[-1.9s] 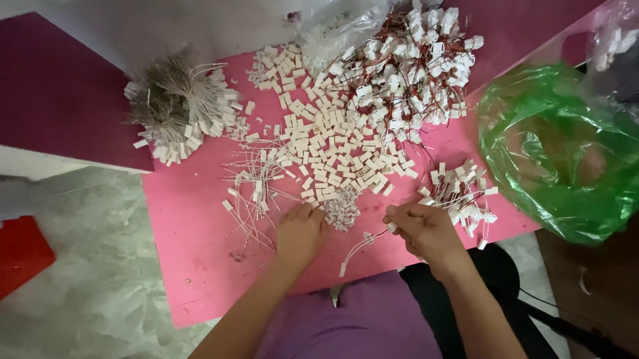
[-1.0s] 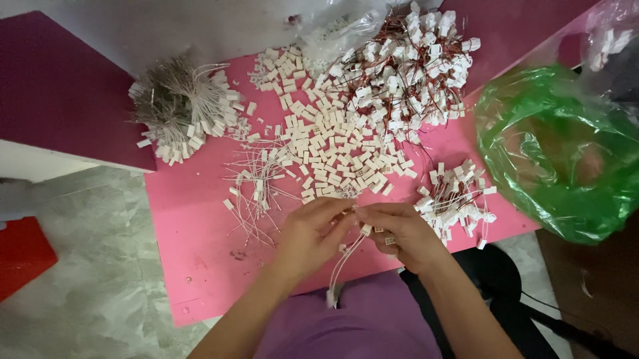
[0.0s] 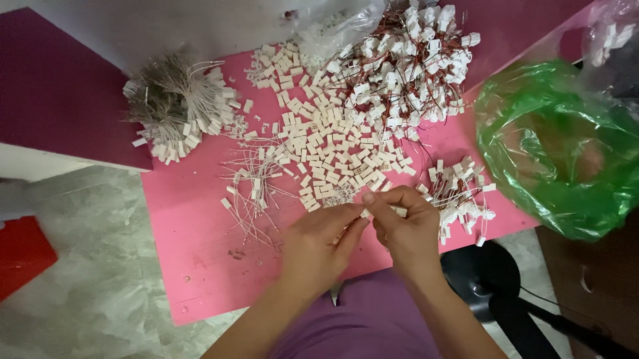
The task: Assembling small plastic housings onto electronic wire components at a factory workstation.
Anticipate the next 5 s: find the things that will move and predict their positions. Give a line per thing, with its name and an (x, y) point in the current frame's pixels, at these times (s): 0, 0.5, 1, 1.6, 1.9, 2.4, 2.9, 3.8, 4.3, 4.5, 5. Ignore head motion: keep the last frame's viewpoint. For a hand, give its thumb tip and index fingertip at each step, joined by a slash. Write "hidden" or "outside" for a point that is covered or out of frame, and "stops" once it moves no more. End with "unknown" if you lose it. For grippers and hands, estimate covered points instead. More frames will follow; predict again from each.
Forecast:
wired connector assembly with white leads: (365, 212) (401, 224) (479, 177) hidden hidden hidden hidden hidden hidden hidden hidden
white two-wire lead with plug: hidden hidden hidden (253, 163) (256, 183) (289, 205) (246, 171) hidden hidden hidden hidden
handful of cream plastic housings: (398, 211) hidden hidden hidden hidden (349, 238) (375, 237) (409, 232) (430, 212) (431, 214) (395, 225)
white component with red wires: hidden hidden hidden hidden hidden hidden hidden hidden (386, 202) (380, 190) (366, 191)
left hand: (363, 224)/(361, 209) (369, 238)/(361, 209) (282, 200)/(284, 190) (221, 151)/(222, 146) (235, 156)/(239, 152) (257, 166)/(262, 166) (276, 176)/(273, 184) (397, 115)/(386, 131) (379, 199)/(375, 210) (360, 177)/(359, 192) (370, 192)/(378, 176)
right hand: (369, 197)/(374, 206) (430, 197)/(424, 196) (502, 154)/(497, 167) (467, 164)/(458, 168) (355, 192)/(350, 185) (334, 207)/(313, 208) (366, 213)/(356, 218) (405, 203)/(394, 216) (426, 173)/(395, 172) (421, 184)/(400, 177) (404, 187)/(379, 194)

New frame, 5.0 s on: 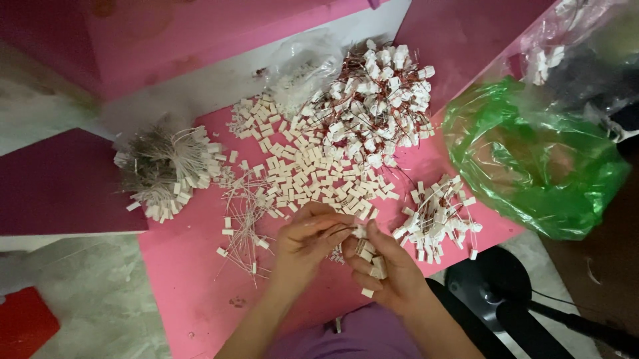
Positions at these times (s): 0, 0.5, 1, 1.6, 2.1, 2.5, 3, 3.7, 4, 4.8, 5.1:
handful of cream plastic housings: (371, 261) hidden hidden (378, 257) (381, 267) (380, 271) (388, 271) (386, 270) (384, 273) (376, 279) hidden
white component with red wires: (339, 232) (330, 258) (355, 239) (326, 273) (311, 290) (310, 292) (302, 292) (300, 292) (300, 292) (341, 251) (340, 256)
cream plastic housing: hidden hidden hidden hidden (356, 242) (355, 237) (356, 245) (352, 246) stops
left hand: (342, 234)/(347, 218) (337, 229)/(344, 226) (352, 246)/(353, 247) (349, 240)/(344, 249) (339, 256)/(333, 263) (335, 257)/(330, 262) (337, 261)/(328, 268) (332, 260)/(325, 267) (332, 261)/(326, 270) (337, 257)/(337, 262) (336, 249)/(339, 253)
right hand: (374, 223)/(353, 233) (361, 240)/(351, 238) (368, 226)/(356, 221) (366, 223)/(346, 223) (368, 235)/(344, 233) (363, 241)/(342, 228) (370, 238)/(355, 236) (365, 239)/(350, 238) (359, 244)/(346, 239) (355, 244)/(343, 246) (357, 246)/(345, 248)

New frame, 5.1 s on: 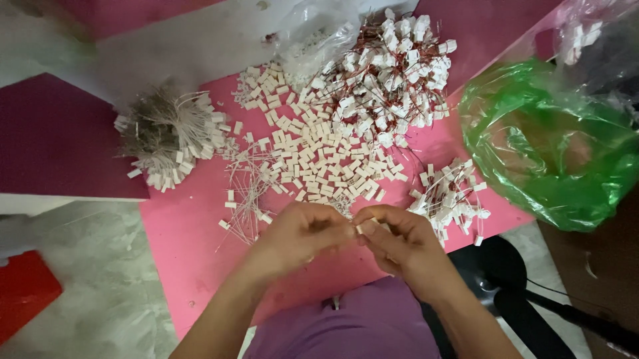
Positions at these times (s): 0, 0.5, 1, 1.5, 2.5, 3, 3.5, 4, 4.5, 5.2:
handful of cream plastic housings: hidden hidden hidden (382, 254) (386, 253) hidden hidden hidden hidden (355, 267)
white component with red wires: (349, 235) (346, 242) (328, 262) (338, 236) (338, 236) (338, 236) (331, 245) (325, 252) (328, 299) (315, 317)
cream plastic housing: (359, 229) (386, 226) (348, 242) (361, 239) (365, 236) (365, 224) (363, 228) (367, 237) (336, 259) (335, 266)
white two-wire lead with plug: (255, 238) (255, 238) (255, 238) (255, 238) (255, 238) (255, 238) (255, 238) (265, 235) (273, 233) (307, 234)
left hand: (346, 228)/(348, 233) (315, 233)/(316, 225) (336, 235)/(333, 227) (351, 232)/(352, 220) (350, 231)/(357, 220) (357, 235)/(360, 219) (355, 237)/(359, 220) (274, 227)/(277, 220) (266, 231)/(270, 240) (304, 228)/(319, 227)
right hand: (369, 226)/(356, 227) (392, 219)/(385, 222) (348, 234)/(343, 238) (364, 226)/(359, 233) (370, 221)/(356, 235) (378, 214)/(372, 221) (374, 217)/(371, 226) (371, 230)/(363, 230) (327, 236)/(324, 240) (325, 245)/(322, 257)

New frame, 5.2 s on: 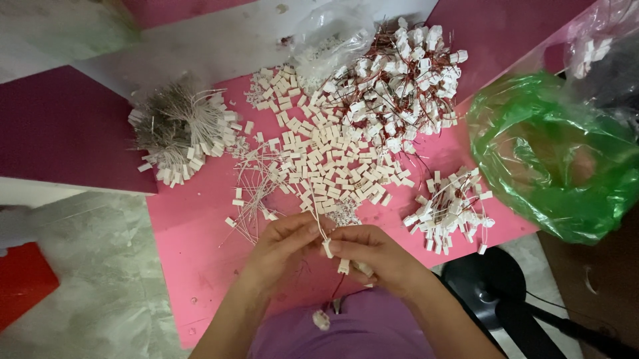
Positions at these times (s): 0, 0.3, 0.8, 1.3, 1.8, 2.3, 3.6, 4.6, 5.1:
white component with red wires: (323, 316) (327, 327) (328, 308) (324, 290) (335, 256) (347, 260) hidden hidden (358, 254)
cream plastic housing: (343, 266) (346, 270) (351, 262) (336, 271) (371, 231) (373, 233) (360, 228) (361, 230) (381, 235)
white two-wire lead with plug: (321, 231) (319, 236) (332, 227) (321, 225) (315, 245) (355, 219) hidden hidden (342, 257)
left hand: (314, 227)/(329, 227) (302, 202)/(315, 202) (320, 205)/(329, 201) (316, 200)/(326, 200) (331, 201)/(341, 202) (351, 227)/(361, 237) (349, 235)/(346, 245) (349, 231)/(344, 236) (315, 233)/(317, 225)
right hand: (335, 245)/(331, 257) (336, 250)/(329, 255) (343, 241)/(336, 249) (330, 252)/(329, 252) (367, 215)/(356, 201) (369, 214)/(362, 212) (363, 216)/(357, 217) (366, 215)/(361, 216) (381, 220)/(377, 231)

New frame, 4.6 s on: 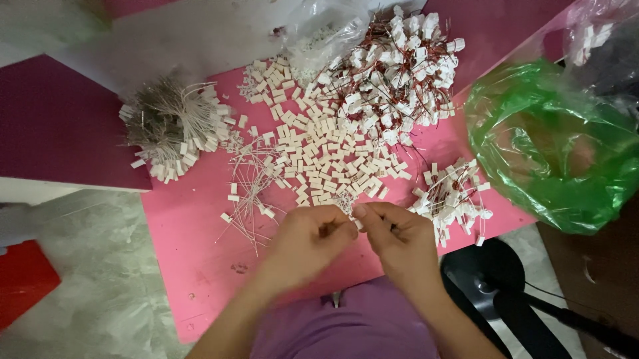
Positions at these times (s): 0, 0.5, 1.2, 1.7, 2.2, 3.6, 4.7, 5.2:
white component with red wires: hidden (356, 249) (343, 262) (390, 231) (427, 207) hidden hidden hidden
cream plastic housing: (357, 224) (378, 229) (370, 236) (369, 224) (453, 197) hidden hidden hidden
white two-wire lead with plug: hidden (338, 252) (326, 279) (371, 240) (404, 212) hidden hidden hidden
left hand: (345, 226)/(340, 231) (312, 228)/(315, 220) (361, 228)/(359, 213) (363, 234)/(361, 220) (258, 218)/(261, 208) (262, 255)/(267, 258) (391, 120)/(386, 112) (398, 176)/(397, 167)
right hand: (362, 209)/(357, 210) (378, 214)/(375, 225) (369, 218)/(359, 224) (371, 210)/(374, 218) (463, 185)/(459, 196) (313, 240)/(311, 246) (385, 204)/(374, 207) (407, 168)/(401, 184)

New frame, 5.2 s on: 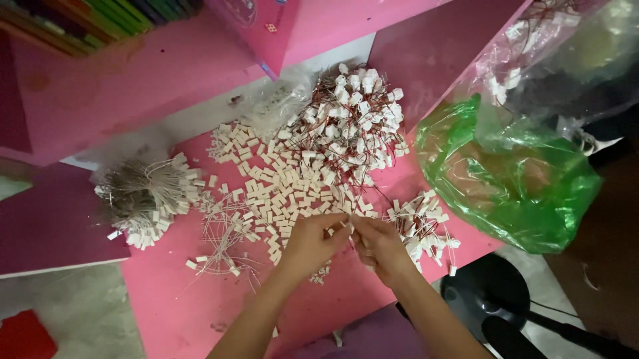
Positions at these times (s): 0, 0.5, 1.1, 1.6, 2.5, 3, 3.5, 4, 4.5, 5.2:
handful of cream plastic housings: hidden hidden hidden hidden (339, 247) (353, 265) (357, 264) (353, 268) (349, 271) (365, 242)
white component with red wires: (349, 227) (340, 240) (323, 273) (306, 285) (301, 285) (277, 295) (275, 301) (274, 304) (276, 300) (287, 266)
cream plastic housing: hidden hidden hidden hidden (325, 229) (327, 240) (329, 246) (322, 249) (321, 252) (335, 247)
left hand: (347, 227)/(348, 216) (338, 229)/(344, 230) (342, 223)/(353, 228) (340, 236)/(349, 241) (318, 245)/(332, 249) (308, 258)/(314, 269) (309, 264)/(312, 276) (305, 262)/(306, 275) (311, 261)/(316, 273) (298, 246)/(306, 252)
right hand: (357, 217)/(353, 232) (337, 250)/(345, 251) (361, 205)/(354, 210) (346, 218)/(343, 224) (335, 230)/(322, 219) (337, 237)/(323, 233) (339, 238)/(323, 242) (329, 244)/(319, 246) (328, 244)/(316, 248) (341, 241)/(333, 243)

